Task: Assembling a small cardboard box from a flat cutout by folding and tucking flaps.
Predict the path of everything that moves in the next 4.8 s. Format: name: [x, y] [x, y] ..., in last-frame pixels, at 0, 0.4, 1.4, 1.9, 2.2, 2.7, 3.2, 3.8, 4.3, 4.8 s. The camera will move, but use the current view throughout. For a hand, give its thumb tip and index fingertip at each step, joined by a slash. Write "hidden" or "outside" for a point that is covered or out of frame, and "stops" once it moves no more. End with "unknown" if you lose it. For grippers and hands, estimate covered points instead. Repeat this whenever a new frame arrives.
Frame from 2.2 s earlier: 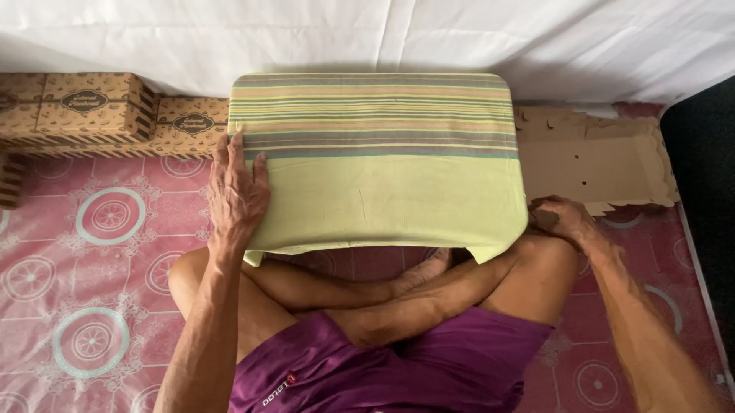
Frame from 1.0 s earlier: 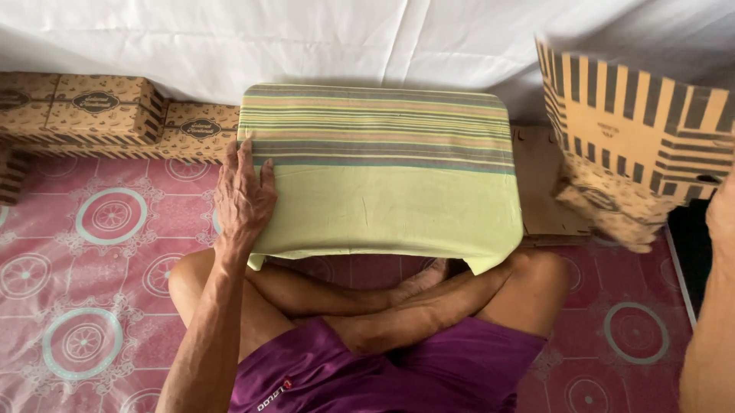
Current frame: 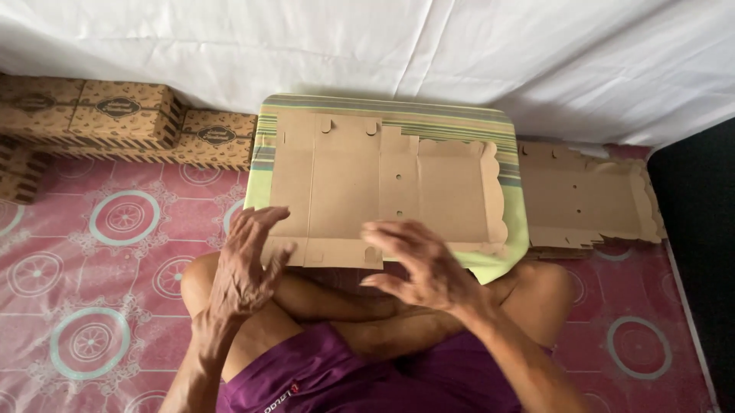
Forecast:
left hand: [294, 247]/[288, 207] [323, 271]/[334, 239] [320, 228]/[336, 215] [333, 238]/[320, 207] [346, 269]/[353, 241] [353, 261]/[391, 232] [360, 261]/[389, 230] [358, 260]/[390, 230] [354, 261]/[387, 230] [349, 260]/[382, 225]
right hand: [367, 279]/[361, 234] [450, 257]/[445, 238] [425, 263]/[420, 255] [416, 244]/[419, 232] [421, 257]/[419, 242] [412, 263]/[407, 235] [497, 266]/[487, 249] [499, 245]/[496, 237] [468, 256]/[471, 234] [477, 249]/[467, 237]

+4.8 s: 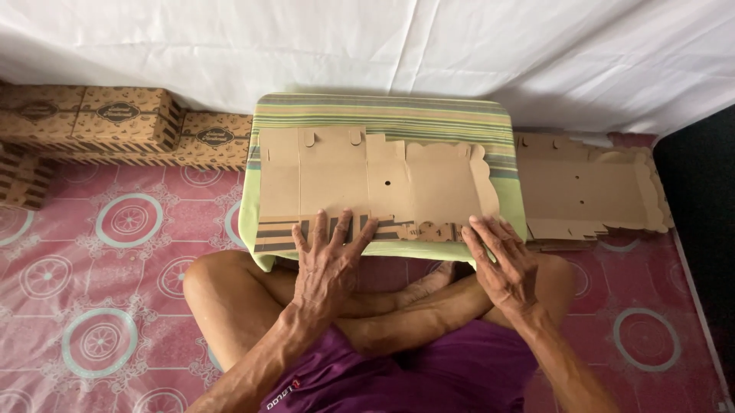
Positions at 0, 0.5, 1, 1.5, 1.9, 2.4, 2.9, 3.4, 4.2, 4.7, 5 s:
flat printed cardboard box cutout: [378, 189] [369, 215] [373, 174] [370, 167] [368, 176] [369, 184] stops
left hand: [344, 254]/[375, 218] [326, 266]/[375, 243] [337, 135]/[364, 128] [358, 119]/[372, 108] [374, 123]/[370, 139] [372, 137]/[359, 147] [351, 182]/[343, 155] [366, 182]/[358, 152] [303, 176]/[281, 149] [431, 191]/[423, 159] [427, 207]/[419, 172]
right hand: [471, 240]/[460, 228] [502, 247]/[482, 241] [487, 142]/[480, 148] [464, 116]/[473, 129] [450, 110]/[471, 140] [446, 125]/[463, 156] [441, 134]/[456, 146] [375, 184]/[376, 154] [424, 199]/[430, 161] [436, 194]/[432, 161] [433, 190]/[432, 158]

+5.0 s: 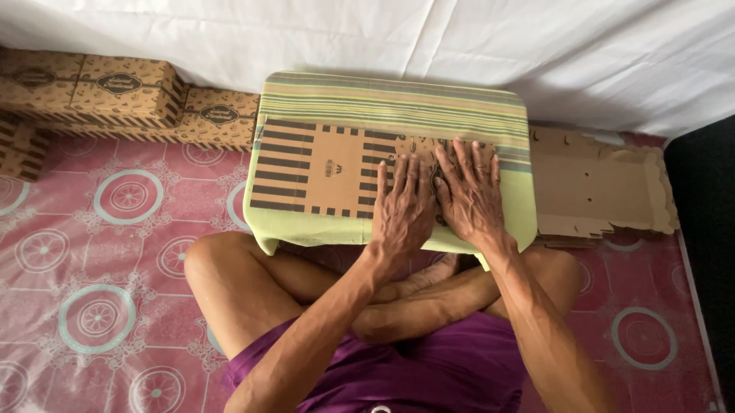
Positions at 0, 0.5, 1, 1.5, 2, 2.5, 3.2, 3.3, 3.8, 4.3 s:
left hand: [431, 198]/[424, 163] [419, 251]/[421, 213] [401, 175]/[397, 143] [294, 159]/[284, 130] [290, 163]/[279, 130] [291, 161]/[279, 128] [338, 167]/[312, 135] [380, 175]/[356, 141] [427, 197]/[422, 162] [414, 262]/[417, 224]
right hand: [438, 181]/[438, 148] [426, 168]/[435, 136] [430, 175]/[440, 142] [478, 182]/[489, 149] [368, 188]/[373, 150] [408, 174]/[419, 139] [463, 186]/[469, 152] [460, 184]/[464, 149] [436, 180]/[433, 146] [434, 173]/[431, 140]

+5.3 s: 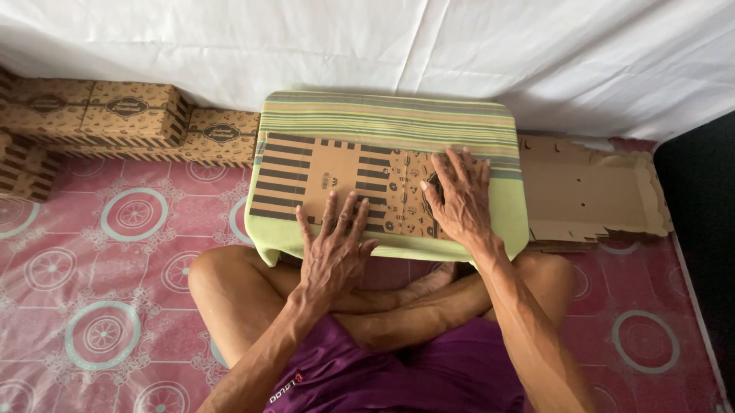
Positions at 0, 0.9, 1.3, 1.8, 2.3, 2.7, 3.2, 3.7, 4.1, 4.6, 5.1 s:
left hand: [377, 240]/[366, 202] [344, 179]/[338, 150] [303, 174]/[291, 145] [354, 175]/[331, 145] [341, 218]/[310, 185] [331, 255]/[302, 218] [353, 210]/[339, 179] [372, 153]/[365, 130] [369, 152]/[363, 128] [365, 151]/[356, 129] [436, 230]/[431, 194]
right hand: [422, 185]/[433, 156] [423, 186]/[435, 158] [413, 192]/[425, 157] [386, 190]/[403, 155] [388, 185]/[404, 162] [395, 182]/[404, 177] [392, 190]/[399, 178] [390, 221]/[391, 208] [387, 232]/[387, 197] [439, 237]/[442, 193] [444, 237]/[444, 197]

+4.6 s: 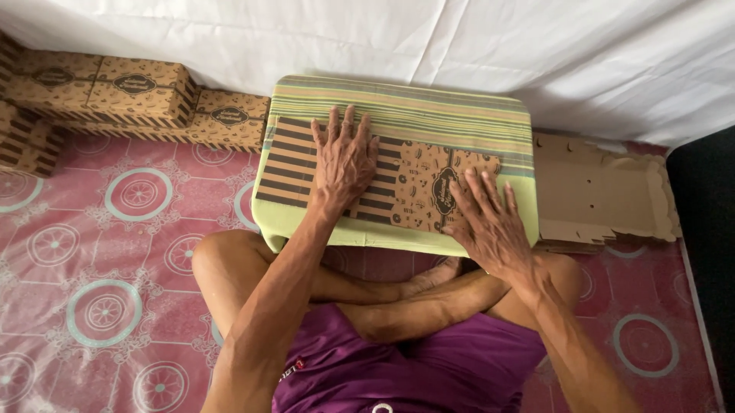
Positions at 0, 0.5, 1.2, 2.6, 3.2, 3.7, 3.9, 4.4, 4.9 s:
left hand: [375, 138]/[366, 116] [444, 221]/[440, 185] [298, 190]/[279, 157] [335, 183]/[322, 151] [325, 179]/[307, 150] [418, 184]/[426, 149] [410, 172]/[413, 142] [326, 149]/[307, 119] [355, 202]/[350, 173]
right hand: [446, 228]/[451, 183] [451, 228]/[453, 188] [450, 228]/[453, 187] [475, 228]/[480, 198] [417, 188]/[430, 161] [426, 174]/[428, 145] [425, 171]/[435, 142] [417, 175]/[439, 144] [408, 181]/[426, 144]

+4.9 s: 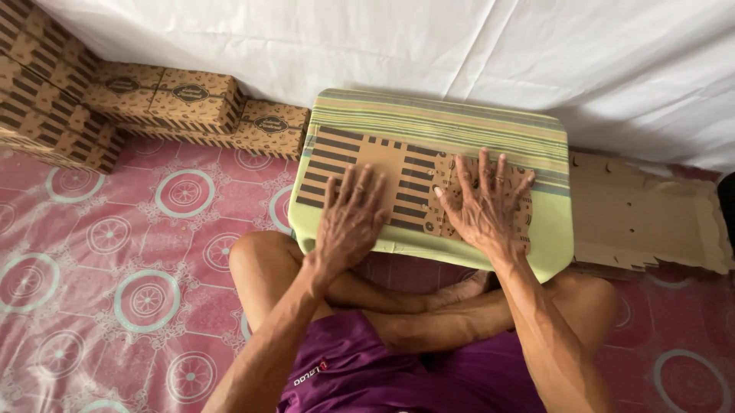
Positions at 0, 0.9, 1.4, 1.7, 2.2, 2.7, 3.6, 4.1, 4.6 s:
left hand: [386, 208]/[382, 179] [410, 192]/[404, 162] [400, 228]/[393, 193] [406, 193]/[398, 164] [402, 203]/[394, 171] [403, 210]/[390, 179] [368, 193]/[354, 167] [377, 161]/[350, 136] [368, 204]/[350, 177]

